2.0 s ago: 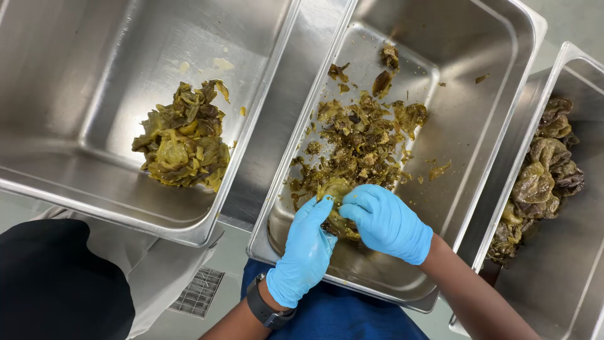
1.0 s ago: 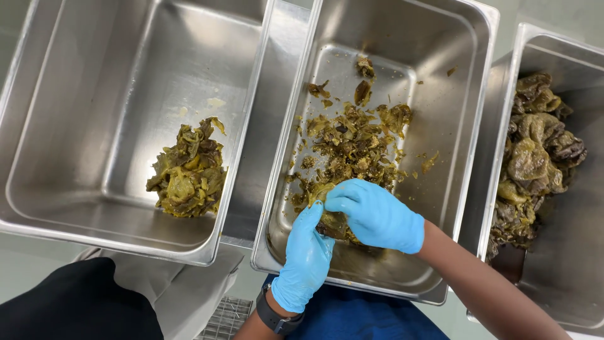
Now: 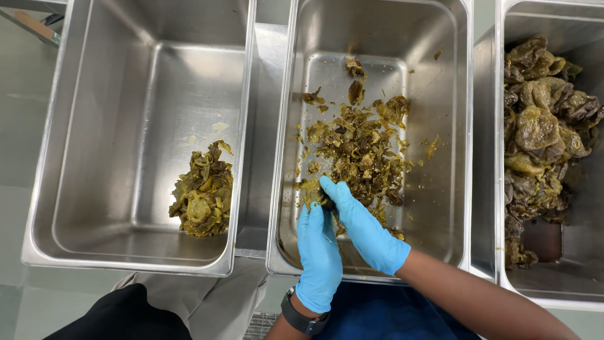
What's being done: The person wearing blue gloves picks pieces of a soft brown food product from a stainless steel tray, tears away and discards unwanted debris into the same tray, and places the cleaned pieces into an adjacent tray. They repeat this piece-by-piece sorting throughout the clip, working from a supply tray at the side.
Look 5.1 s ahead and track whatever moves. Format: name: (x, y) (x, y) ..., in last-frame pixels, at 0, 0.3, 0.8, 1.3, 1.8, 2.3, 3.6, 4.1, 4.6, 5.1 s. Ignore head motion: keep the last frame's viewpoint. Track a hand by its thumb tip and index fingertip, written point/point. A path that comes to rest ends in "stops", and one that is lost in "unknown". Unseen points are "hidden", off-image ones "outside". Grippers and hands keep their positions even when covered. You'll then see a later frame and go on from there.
soft olive-brown food piece: (314, 194) (315, 198) (326, 201) (335, 209) (336, 209) (338, 214) (334, 213) (327, 211) stops
left hand: (314, 209)/(322, 193) (322, 210)/(318, 193) (330, 214)/(326, 194) (332, 225)/(326, 196) (343, 226)/(341, 199) (336, 226)/(336, 200) (342, 223)/(346, 204) (327, 221)/(323, 198) (324, 220)/(320, 198) (329, 220)/(325, 197)
right hand: (343, 192)/(324, 180) (365, 181)/(331, 181) (352, 194)/(342, 187) (359, 205)/(350, 184) (347, 258)/(342, 192) (378, 185)/(350, 191) (351, 264)/(346, 193) (352, 256)/(347, 211) (350, 275)/(343, 223) (346, 275)/(337, 229)

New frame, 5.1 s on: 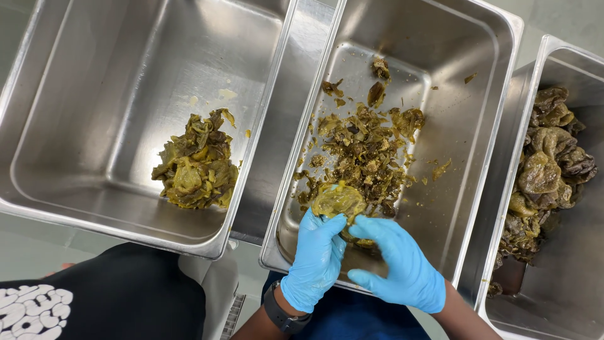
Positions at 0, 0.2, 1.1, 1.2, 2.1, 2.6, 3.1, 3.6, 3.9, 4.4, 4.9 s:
left hand: (341, 214)/(339, 190) (341, 215)/(339, 190) (339, 216)/(333, 190) (337, 216)/(330, 190) (339, 215)/(333, 189) (344, 231)/(343, 194) (334, 229)/(332, 199) (303, 218)/(326, 206) (305, 217)/(330, 201) (301, 219)/(329, 195) (309, 224)/(336, 217)
right hand: (351, 275)/(352, 227) (358, 268)/(358, 215) (386, 230)/(394, 205) (395, 222)/(402, 202) (364, 198)/(366, 152) (378, 231)/(349, 206) (389, 226)/(382, 201) (366, 257)/(353, 227) (358, 250)/(343, 229) (364, 276)/(351, 259) (352, 270)/(340, 251)

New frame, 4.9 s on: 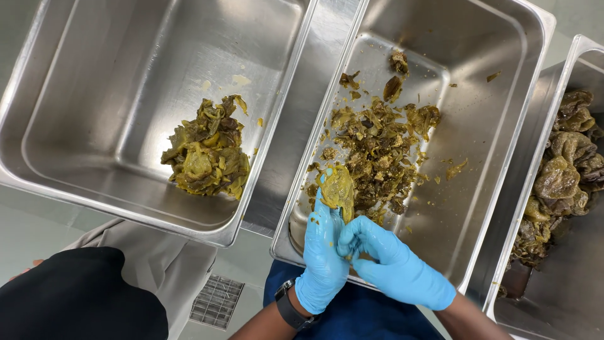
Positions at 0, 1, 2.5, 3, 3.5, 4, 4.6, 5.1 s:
left hand: (315, 217)/(342, 212) (315, 211)/(329, 190) (314, 200)/(348, 183) (298, 198)/(327, 175) (299, 198)/(337, 179) (302, 196)/(338, 176) (305, 195)/(334, 175) (312, 200)/(338, 181)
right hand: (357, 266)/(346, 246) (396, 74)/(406, 64) (357, 208)/(344, 182) (379, 210)/(365, 197) (406, 106)/(410, 95) (407, 102)/(407, 105) (389, 193)/(381, 173) (370, 200)/(368, 178)

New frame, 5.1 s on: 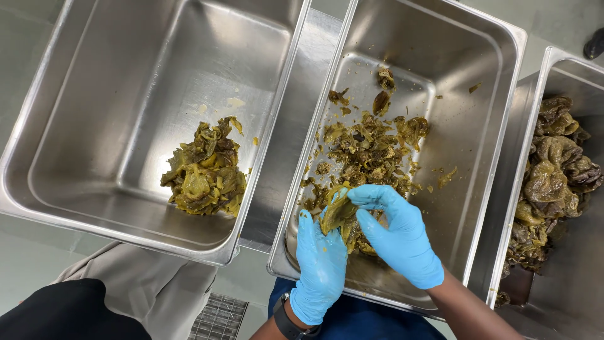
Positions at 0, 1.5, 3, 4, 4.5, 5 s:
soft olive-brown food piece: (338, 212) (363, 227) (348, 229) (337, 225) (349, 231) (342, 233)
left hand: (305, 217)/(330, 197) (346, 230)/(341, 204) (296, 218)/(349, 192) (287, 211)/(338, 189) (311, 209)/(336, 193) (304, 212)/(330, 197)
right hand: (361, 214)/(357, 193) (381, 218)/(373, 199) (482, 198)/(482, 188) (577, 160)/(568, 166) (348, 196)/(340, 183) (346, 207)/(341, 203)

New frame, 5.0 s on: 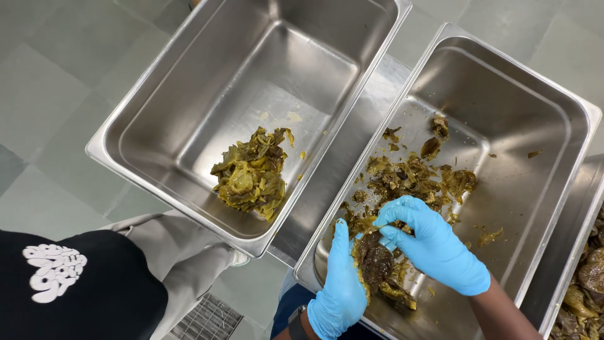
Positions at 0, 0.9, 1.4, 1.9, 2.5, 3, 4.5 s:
left hand: (338, 228)/(365, 221) (321, 230)/(378, 219) (336, 241)/(375, 224) (341, 248)/(373, 237) (359, 256)/(380, 231) (356, 255)/(371, 241) (374, 274)/(384, 220)
right hand: (383, 232)/(378, 227) (387, 277)/(382, 264) (374, 267)/(376, 233) (389, 280)/(372, 262) (381, 286)/(380, 262) (380, 288)/(370, 275) (412, 311)/(397, 301)

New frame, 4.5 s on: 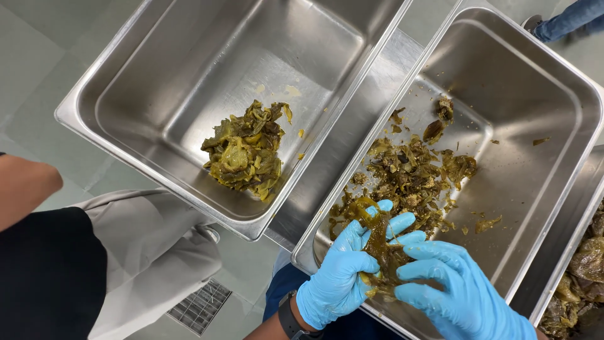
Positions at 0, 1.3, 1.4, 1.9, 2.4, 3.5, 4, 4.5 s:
soft olive-brown food piece: (379, 247) (371, 232) (368, 231) (367, 227) (370, 229) (433, 234) (463, 232) (474, 241)
left hand: (376, 262)/(389, 206) (382, 246)/(374, 209) (378, 245)/(367, 207) (375, 240)/(366, 204) (377, 239)/(365, 201) (372, 226)/(374, 205) (367, 219)/(377, 204) (374, 221)/(367, 194)
right hand: (413, 300)/(400, 291) (387, 250)/(394, 233) (388, 244)/(392, 235) (383, 247)/(391, 226) (394, 246)/(393, 242) (469, 238)/(455, 226) (503, 242)/(486, 219) (520, 249)/(500, 223)

